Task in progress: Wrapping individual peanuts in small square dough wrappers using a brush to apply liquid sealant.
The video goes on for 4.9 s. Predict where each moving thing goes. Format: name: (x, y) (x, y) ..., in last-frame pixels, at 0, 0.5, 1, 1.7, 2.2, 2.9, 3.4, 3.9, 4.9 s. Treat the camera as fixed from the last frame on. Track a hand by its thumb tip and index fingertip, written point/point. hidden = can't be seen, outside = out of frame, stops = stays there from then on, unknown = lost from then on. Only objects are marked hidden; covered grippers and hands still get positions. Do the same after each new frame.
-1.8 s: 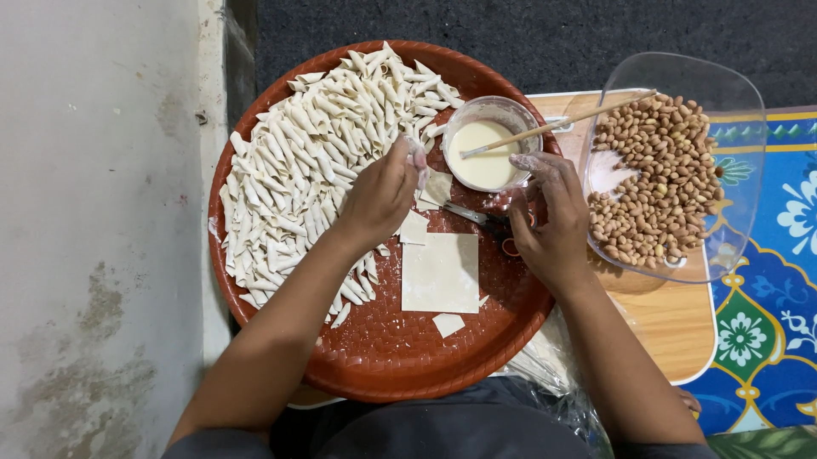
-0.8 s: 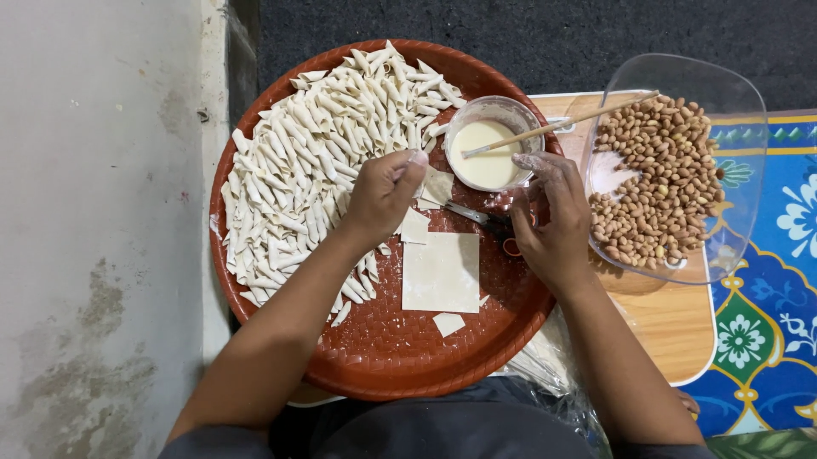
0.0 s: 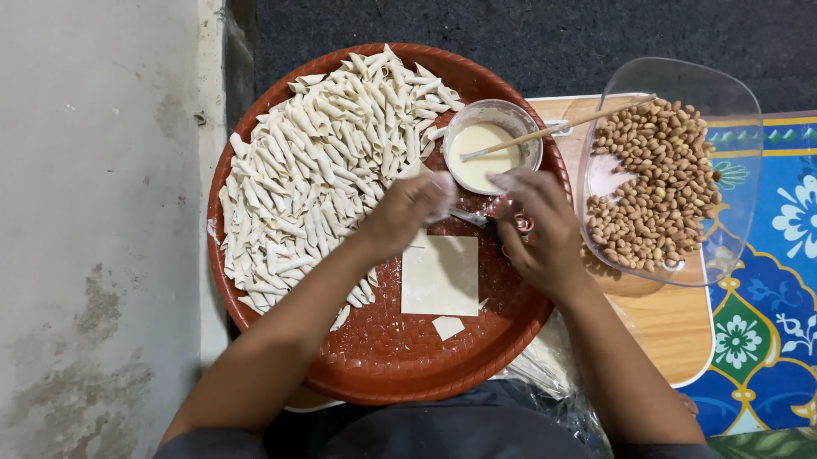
left hand: (443, 183)/(459, 201) (472, 212)/(488, 200) (481, 231)/(492, 211) (471, 228)/(485, 213) (474, 233)/(490, 218) (480, 231)/(496, 217) (474, 233)/(496, 216) (469, 225)/(489, 206) (412, 165)/(406, 171)
right hand: (499, 202)/(491, 177) (479, 225)/(506, 166) (507, 199)/(513, 180) (497, 199)/(502, 179) (504, 188)/(499, 194) (517, 182)/(502, 193) (507, 194)/(506, 207) (497, 204)/(494, 191) (503, 208)/(499, 226)

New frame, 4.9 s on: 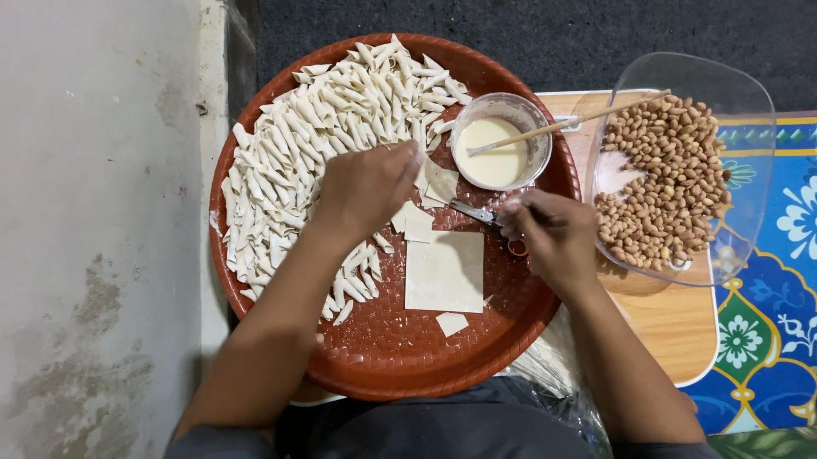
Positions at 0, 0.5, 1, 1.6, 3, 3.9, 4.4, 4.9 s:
wooden-handled brush: (568, 122) (568, 122) (568, 122) (568, 122) (581, 182) (606, 175) (616, 187) (582, 196)
small square dough wrapper: (440, 180) (440, 180) (439, 179) (434, 162) (460, 186) (447, 159) (454, 169) (454, 169)
left hand: (415, 160)/(409, 166) (412, 179)/(412, 183) (419, 190)/(424, 193) (425, 163)/(419, 163) (449, 197)/(438, 201) (444, 172)/(447, 191) (449, 181)/(451, 202) (453, 184)/(450, 204)
right hand: (506, 204)/(502, 222) (494, 219)/(490, 229) (489, 210)/(494, 230) (530, 201)/(501, 195) (548, 181)/(559, 178) (590, 166)/(600, 165) (606, 175)/(622, 179) (555, 185)/(576, 181)

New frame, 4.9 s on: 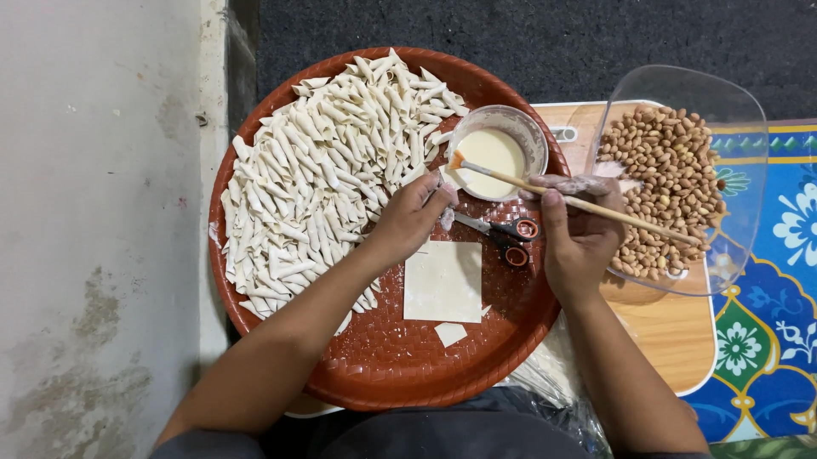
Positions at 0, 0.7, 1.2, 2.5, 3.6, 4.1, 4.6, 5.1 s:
wooden-handled brush: (576, 201) (592, 205) (567, 192) (600, 209) (584, 214) (589, 225) (607, 206) (586, 201)
right hand: (550, 191)/(570, 187) (571, 186)/(591, 189) (539, 179)/(557, 177) (578, 188)/(600, 194) (555, 191)/(581, 200) (549, 201)/(581, 211) (588, 186)/(611, 191) (565, 183)/(589, 191)

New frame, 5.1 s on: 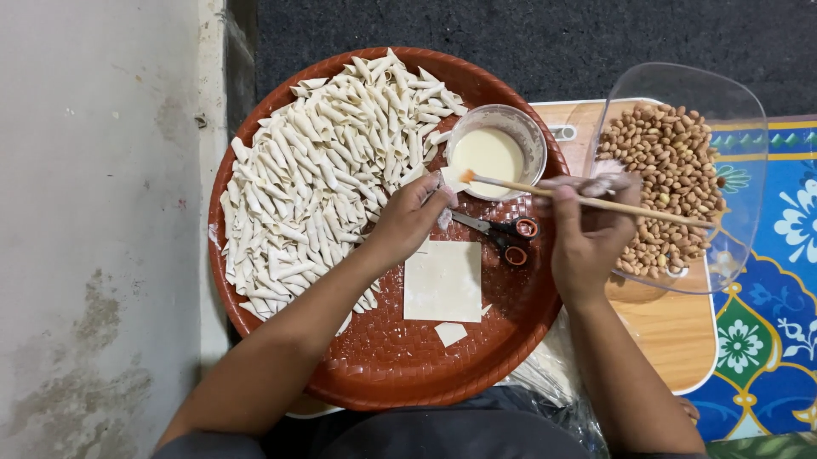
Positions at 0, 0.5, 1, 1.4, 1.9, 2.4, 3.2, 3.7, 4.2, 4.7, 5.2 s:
wooden-handled brush: (587, 200) (609, 199) (567, 163) stops
small square dough wrapper: (454, 179) (455, 180) (456, 182) (454, 180) (458, 173) (459, 173) (462, 176) (471, 198) (469, 195) (479, 195) (484, 205)
single peanut: hidden hidden hidden hidden hidden hidden (746, 165) (474, 207) hidden hidden hidden
left hand: (450, 195)/(451, 210) (449, 195)/(449, 213) (453, 202)/(452, 210) (448, 199)/(456, 211) (454, 191)/(465, 197) (453, 190)/(466, 197) (459, 196)/(474, 199) (475, 208)/(463, 244) (468, 213)/(459, 245) (476, 209)/(464, 240) (479, 221)/(462, 247)
right hand: (565, 182)/(590, 189) (589, 177)/(613, 184) (633, 170)/(619, 169) (601, 204)/(607, 206) (673, 167)/(685, 170) (656, 189)/(657, 183) (743, 156)/(763, 159) (497, 203)/(490, 208) (491, 207)/(491, 206) (492, 202)/(491, 203) (512, 202)/(509, 207)

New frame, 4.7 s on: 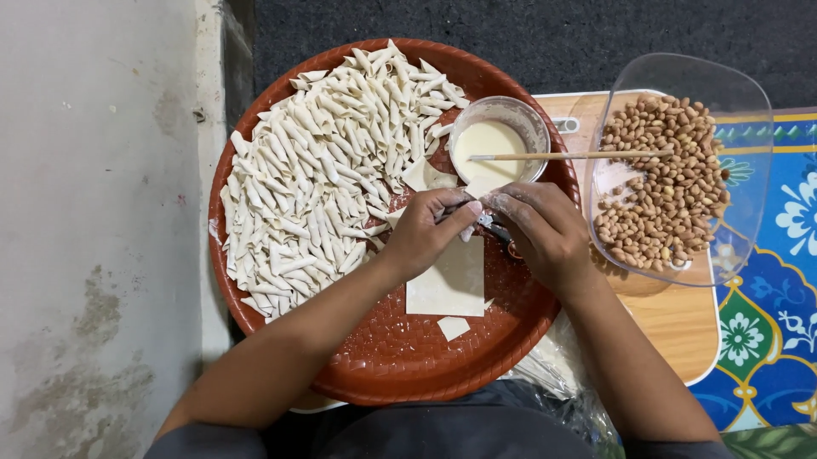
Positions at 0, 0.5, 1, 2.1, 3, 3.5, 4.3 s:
small square dough wrapper: (480, 190) (485, 200) (482, 200) (484, 204) (495, 200) (498, 209) (494, 215)
left hand: (477, 204)/(465, 235) (480, 216)/(463, 242) (477, 220)/(462, 245) (479, 233)/(465, 235) (474, 231)/(481, 207) (475, 247)/(496, 217) (484, 259)/(504, 229)
right hand: (493, 196)/(492, 198) (513, 196)/(510, 202) (502, 206)/(503, 208) (502, 201)/(506, 204) (504, 201)/(507, 193) (513, 208)/(495, 197) (509, 218)/(482, 235)

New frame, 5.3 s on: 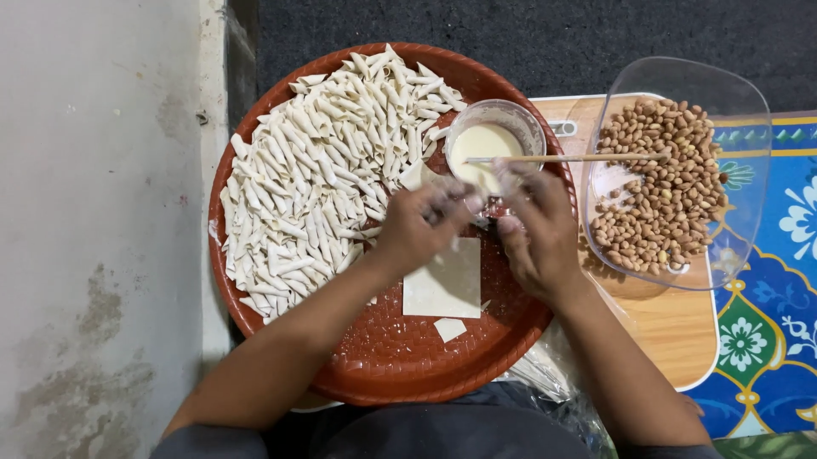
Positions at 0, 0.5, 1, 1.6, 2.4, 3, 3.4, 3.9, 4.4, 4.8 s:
wooden-handled brush: (566, 158) (566, 158) (566, 158) (581, 172) (571, 191) (575, 190) (608, 189) (564, 209) (571, 220) (566, 221)
small square dough wrapper: (457, 200) (355, 64) hidden hidden hidden hidden hidden hidden hidden hidden
small square dough wrapper: (433, 186) (433, 186) (433, 186) (431, 184) (436, 165) (437, 150) (445, 159) (453, 165) stops
left hand: (477, 206)/(472, 204) (365, 77)/(350, 80) (417, 207)/(431, 173) (423, 199)/(423, 179) (426, 179)/(426, 168) (437, 161)/(428, 151) (448, 177)/(440, 164) (457, 175)/(442, 165) stops
right hand: (505, 214)/(491, 185) (557, 178)/(584, 153) (532, 177)/(554, 170) (575, 164)/(646, 165) (550, 182)/(551, 179) (550, 179)/(557, 180) (604, 177)/(632, 187) (539, 197)/(573, 201) (555, 194)/(581, 199) (550, 200)/(576, 208)

